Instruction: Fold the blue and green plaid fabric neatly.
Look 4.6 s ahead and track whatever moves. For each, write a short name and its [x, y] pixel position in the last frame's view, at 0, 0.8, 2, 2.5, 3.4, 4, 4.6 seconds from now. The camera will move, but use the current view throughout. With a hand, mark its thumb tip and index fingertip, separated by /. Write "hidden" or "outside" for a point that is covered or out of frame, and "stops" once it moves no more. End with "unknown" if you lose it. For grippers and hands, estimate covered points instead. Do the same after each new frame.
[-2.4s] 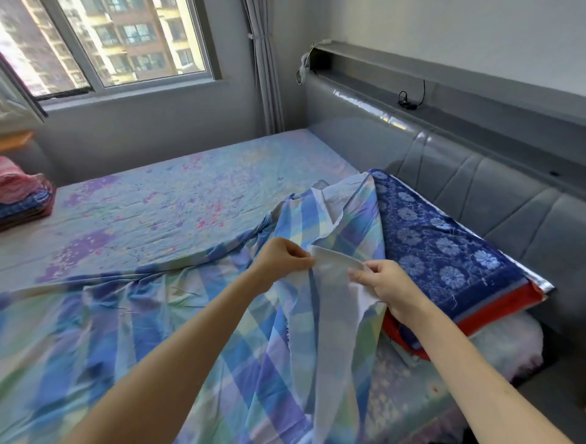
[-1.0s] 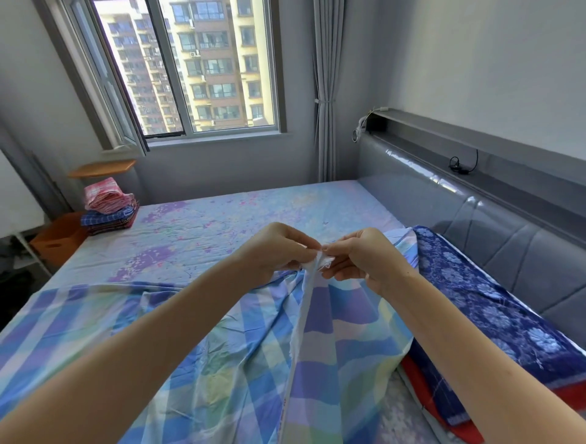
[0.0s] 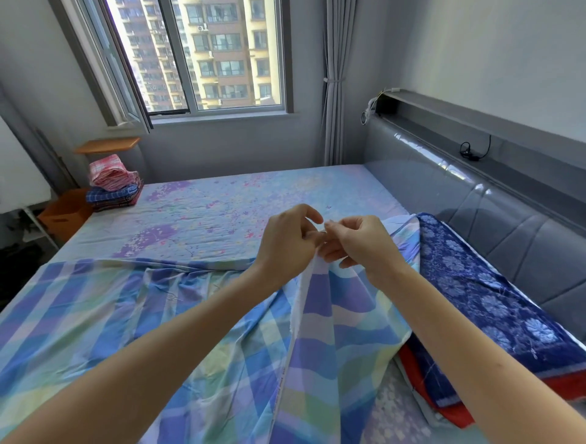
blue and green plaid fabric: [238, 343] [213, 369] [189, 365] outside outside outside outside
left hand: [319, 231]/[319, 220] [260, 279]/[254, 269] [155, 337]/[170, 321] outside outside outside outside
right hand: [326, 225]/[323, 237] [345, 269]/[348, 265] [300, 166]/[303, 166] outside outside outside outside

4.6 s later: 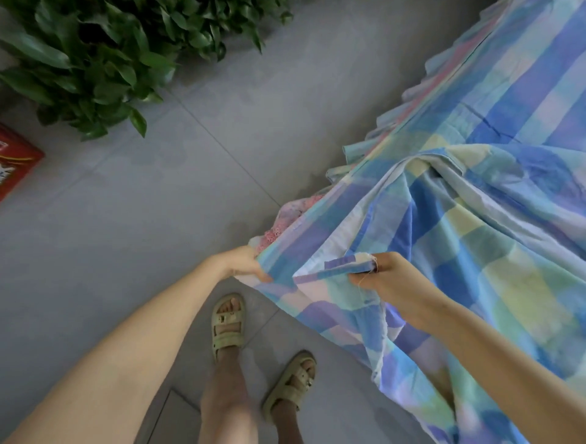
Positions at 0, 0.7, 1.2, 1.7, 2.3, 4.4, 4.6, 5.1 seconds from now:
blue and green plaid fabric: [467, 247] outside hidden hidden outside [540, 290] [562, 294] outside
left hand: [275, 287]/[271, 273] [295, 387]/[283, 392] outside outside outside [278, 297]/[280, 304] [299, 316]/[291, 311] [326, 343]/[303, 371]
right hand: [352, 275]/[346, 279] outside outside outside outside [401, 334]/[406, 339] [403, 334]/[409, 343] outside

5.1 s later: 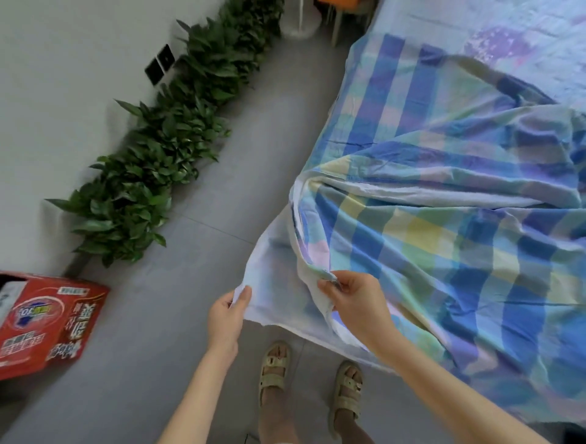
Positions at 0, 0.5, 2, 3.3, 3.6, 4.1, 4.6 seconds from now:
blue and green plaid fabric: [444, 220] [537, 247] outside outside outside outside outside
left hand: [253, 286]/[251, 305] [316, 269]/[319, 291] unknown
right hand: [320, 279]/[336, 301] [318, 300]/[329, 297] outside outside outside outside outside

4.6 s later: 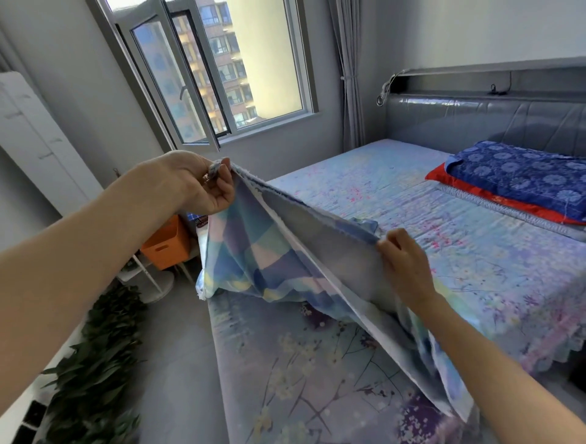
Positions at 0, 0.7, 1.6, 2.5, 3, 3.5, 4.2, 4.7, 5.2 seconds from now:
blue and green plaid fabric: [316, 265] [329, 277] [330, 268] [337, 197] [334, 205] [350, 199] [345, 206] [340, 203] [336, 203]
left hand: [227, 176]/[230, 164] [203, 177]/[208, 167] [304, 249]/[293, 260] [301, 111]/[287, 127] [310, 121]/[298, 137] [321, 118]/[315, 128] [320, 107]/[306, 121] [325, 98]/[309, 113] [329, 97]/[312, 110]
right hand: [371, 255]/[372, 250] [339, 279]/[340, 285] [309, 249]/[320, 257] [388, 250]/[391, 234] [360, 211]/[350, 205] [334, 148]/[336, 150] [379, 191]/[375, 194] [393, 202]/[389, 204] [375, 197]/[381, 203]

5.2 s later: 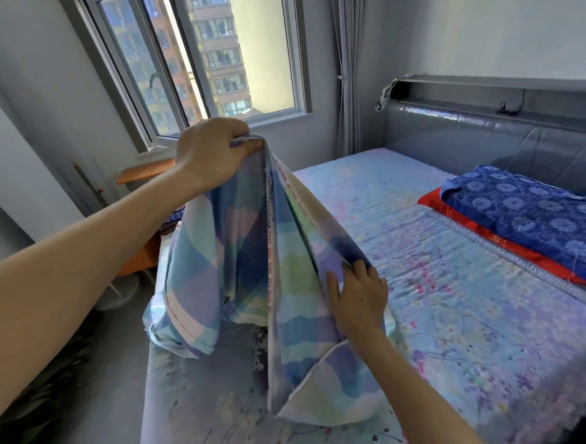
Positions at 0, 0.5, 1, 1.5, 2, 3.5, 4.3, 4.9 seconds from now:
blue and green plaid fabric: [270, 284] [268, 280] [274, 277] [275, 264] [270, 236] [298, 332] [294, 334] [192, 71]
left hand: [264, 131]/[242, 145] [256, 131]/[236, 147] [257, 126]/[239, 144] [276, 108]/[257, 129] [253, 59]/[235, 80] [174, 267]/[170, 272] [197, 259]/[183, 262] unknown
right hand: [333, 269]/[344, 273] [326, 287]/[327, 300] [344, 307]/[336, 306] [263, 291]/[298, 295] [257, 269]/[284, 260] [377, 277]/[374, 279] [369, 258]/[369, 258] outside

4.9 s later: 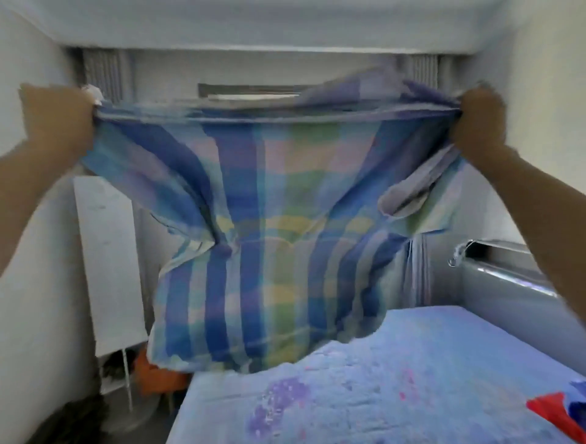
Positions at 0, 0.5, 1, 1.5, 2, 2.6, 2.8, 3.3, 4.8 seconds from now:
blue and green plaid fabric: [279, 220] [296, 327] outside outside outside outside outside outside outside
right hand: [467, 110]/[468, 107] [519, 361]/[504, 351] outside unknown

